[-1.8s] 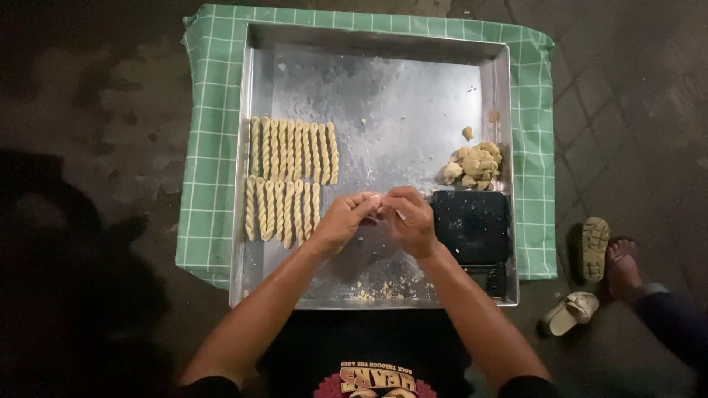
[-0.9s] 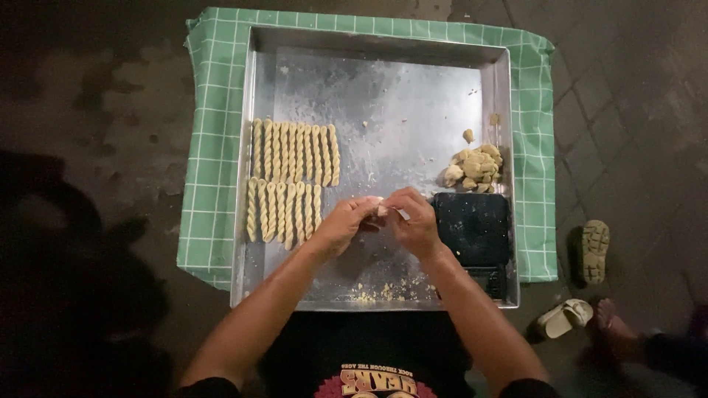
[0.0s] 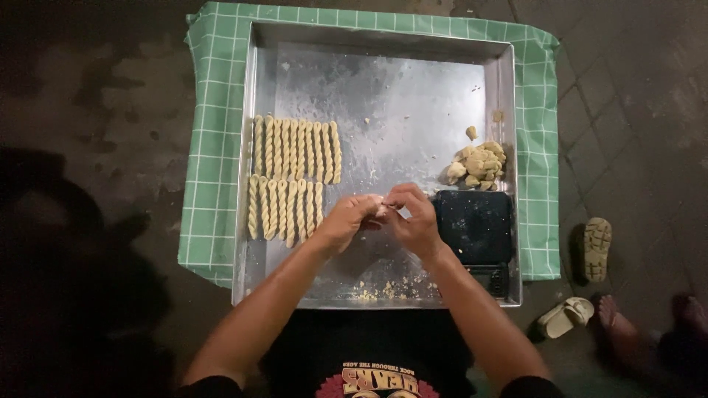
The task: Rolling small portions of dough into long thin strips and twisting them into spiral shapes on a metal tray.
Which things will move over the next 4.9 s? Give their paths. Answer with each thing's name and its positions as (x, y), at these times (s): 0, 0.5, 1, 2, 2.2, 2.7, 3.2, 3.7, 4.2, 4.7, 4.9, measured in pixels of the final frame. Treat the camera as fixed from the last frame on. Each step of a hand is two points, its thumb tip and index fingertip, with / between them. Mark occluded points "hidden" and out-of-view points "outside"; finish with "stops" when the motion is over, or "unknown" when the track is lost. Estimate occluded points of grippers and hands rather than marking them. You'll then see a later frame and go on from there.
left hand: (380, 206)/(387, 210) (376, 197)/(384, 195) (380, 207)/(390, 191) (371, 210)/(374, 181) (381, 205)/(385, 192) (382, 200)/(380, 195) (385, 200)/(388, 192) (379, 196)/(377, 192) (386, 206)/(387, 195) (378, 194)/(383, 192) (379, 193)/(387, 196)

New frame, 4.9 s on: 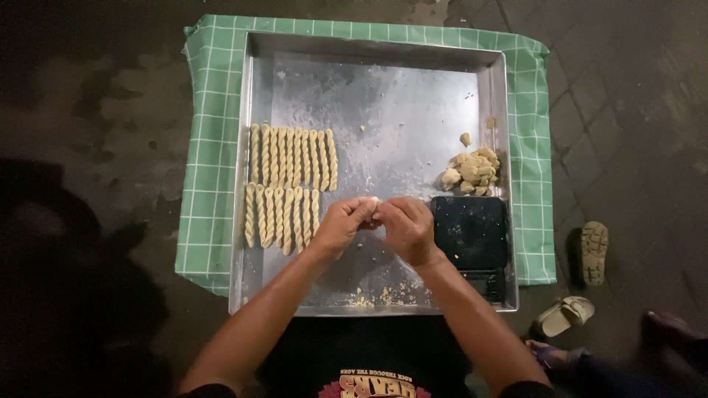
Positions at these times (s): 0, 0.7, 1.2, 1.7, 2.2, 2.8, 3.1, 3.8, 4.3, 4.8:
left hand: (374, 200)/(382, 204) (374, 202)/(382, 202) (379, 214)/(386, 209) (373, 199)/(377, 208) (378, 214)/(379, 198) (375, 214)/(379, 195) (373, 202)/(379, 202) (377, 215)/(375, 191) (370, 201)/(377, 199) (376, 210)/(377, 194)

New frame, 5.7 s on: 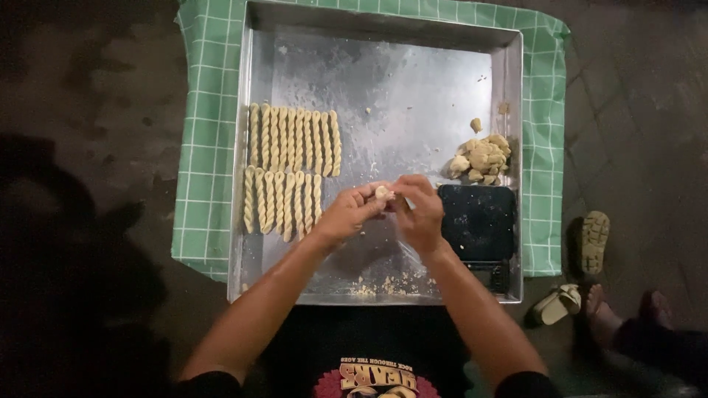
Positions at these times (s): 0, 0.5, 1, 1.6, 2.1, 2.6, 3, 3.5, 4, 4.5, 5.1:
small piece of pale dough: (384, 193) (380, 200) (379, 188) (386, 194) (383, 199) (381, 194) (398, 194) (398, 191) (404, 185) (402, 197) (397, 185)
left hand: (388, 198)/(394, 188) (389, 200)/(394, 208) (375, 187)/(382, 193) (390, 202)/(393, 185) (385, 202)/(394, 201) (383, 192)/(400, 199) (405, 193)/(419, 198) (393, 183)/(411, 189) (415, 196)/(427, 177) (408, 194)/(421, 201) (383, 188)/(390, 164)
right hand: (390, 192)/(390, 188) (377, 206)/(388, 189) (380, 195)/(385, 188) (391, 196)/(396, 188) (382, 202)/(390, 194) (387, 205)/(386, 196) (399, 196)/(406, 185) (399, 196)/(397, 192) (410, 184)/(414, 179) (398, 201)/(402, 171) (399, 191)/(397, 182)

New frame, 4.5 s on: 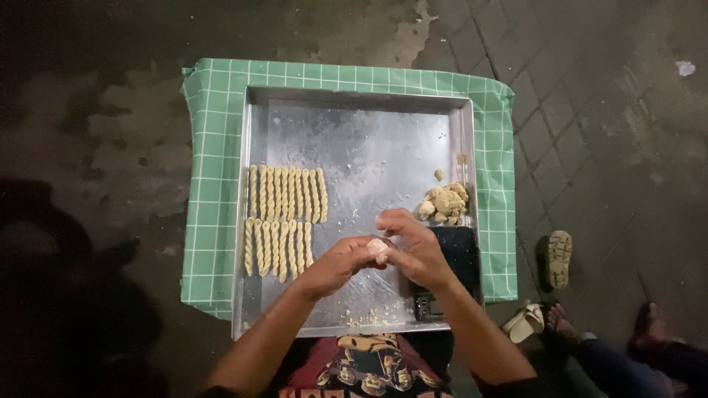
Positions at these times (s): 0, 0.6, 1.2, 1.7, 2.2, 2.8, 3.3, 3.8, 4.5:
small piece of pale dough: (377, 250) (373, 238) (390, 266) hidden hidden hidden hidden hidden hidden
left hand: (382, 247)/(392, 252) (362, 244)/(368, 217) (387, 257)/(390, 224) (374, 278)/(374, 202) (385, 264)/(375, 194) (402, 296)/(390, 200) (400, 264)/(387, 200) (409, 300)/(404, 222) (387, 293)/(381, 206)
right hand: (374, 253)/(377, 228) (376, 243)/(374, 237) (397, 238)/(405, 193) (392, 286)/(391, 214) (425, 308)/(399, 225) (425, 253)/(394, 207) (416, 263)/(377, 228) (442, 236)/(411, 191) (402, 273)/(379, 239)

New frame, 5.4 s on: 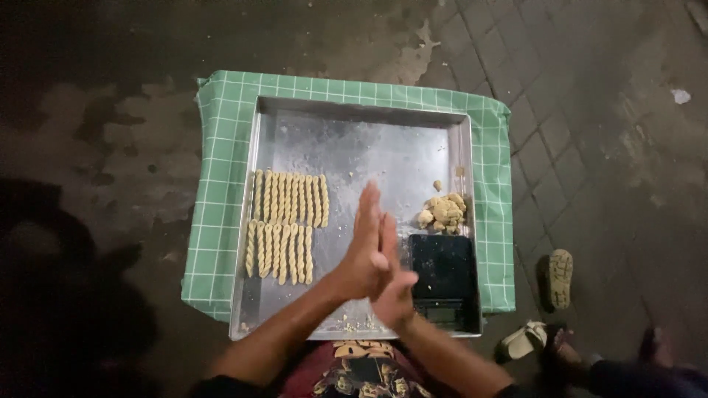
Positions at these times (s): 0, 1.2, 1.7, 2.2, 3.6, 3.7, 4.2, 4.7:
left hand: (396, 300)/(384, 204) (374, 266)/(363, 198) (338, 235)/(364, 191) (357, 252)/(367, 195) (365, 284)/(370, 265) (361, 279)/(363, 258) (352, 273)/(356, 264) (355, 319)/(362, 277)
right hand: (422, 284)/(397, 218) (403, 245)/(399, 193) (384, 277)/(380, 213) (386, 266)/(382, 197) (376, 268)/(374, 256) (380, 266)/(376, 255) (372, 268)/(369, 264) (363, 314)/(356, 271)

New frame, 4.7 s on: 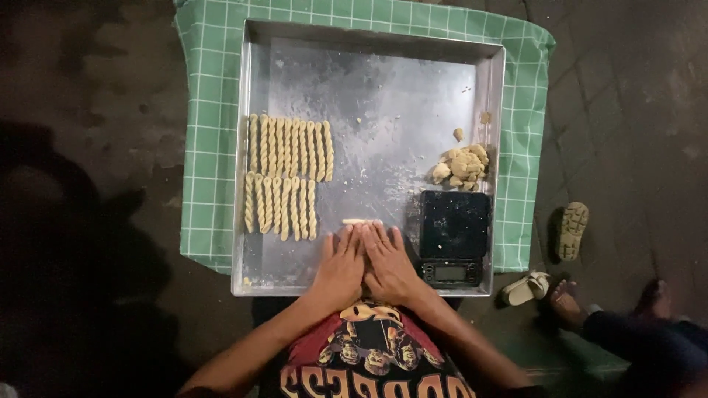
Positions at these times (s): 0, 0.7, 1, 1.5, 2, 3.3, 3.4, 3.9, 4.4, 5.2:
small piece of pale dough: (362, 221) (362, 218) (363, 217) (363, 216) hidden hidden hidden (363, 204) hidden hidden
left hand: (359, 277)/(367, 235) (357, 260)/(362, 224) (358, 247)/(363, 209) (367, 260)/(371, 217) (363, 247)/(364, 211) (358, 233)/(362, 195) (357, 231)/(361, 195) (358, 235)/(357, 199) (360, 224)/(363, 187) (354, 235)/(360, 200)
right hand: (367, 272)/(361, 229) (361, 259)/(365, 222) (365, 241)/(367, 207) (350, 264)/(363, 218) (352, 259)/(365, 210) (352, 238)/(366, 195) (352, 239)/(365, 196) (355, 247)/(367, 204) (352, 231)/(366, 186) (351, 240)/(363, 199)

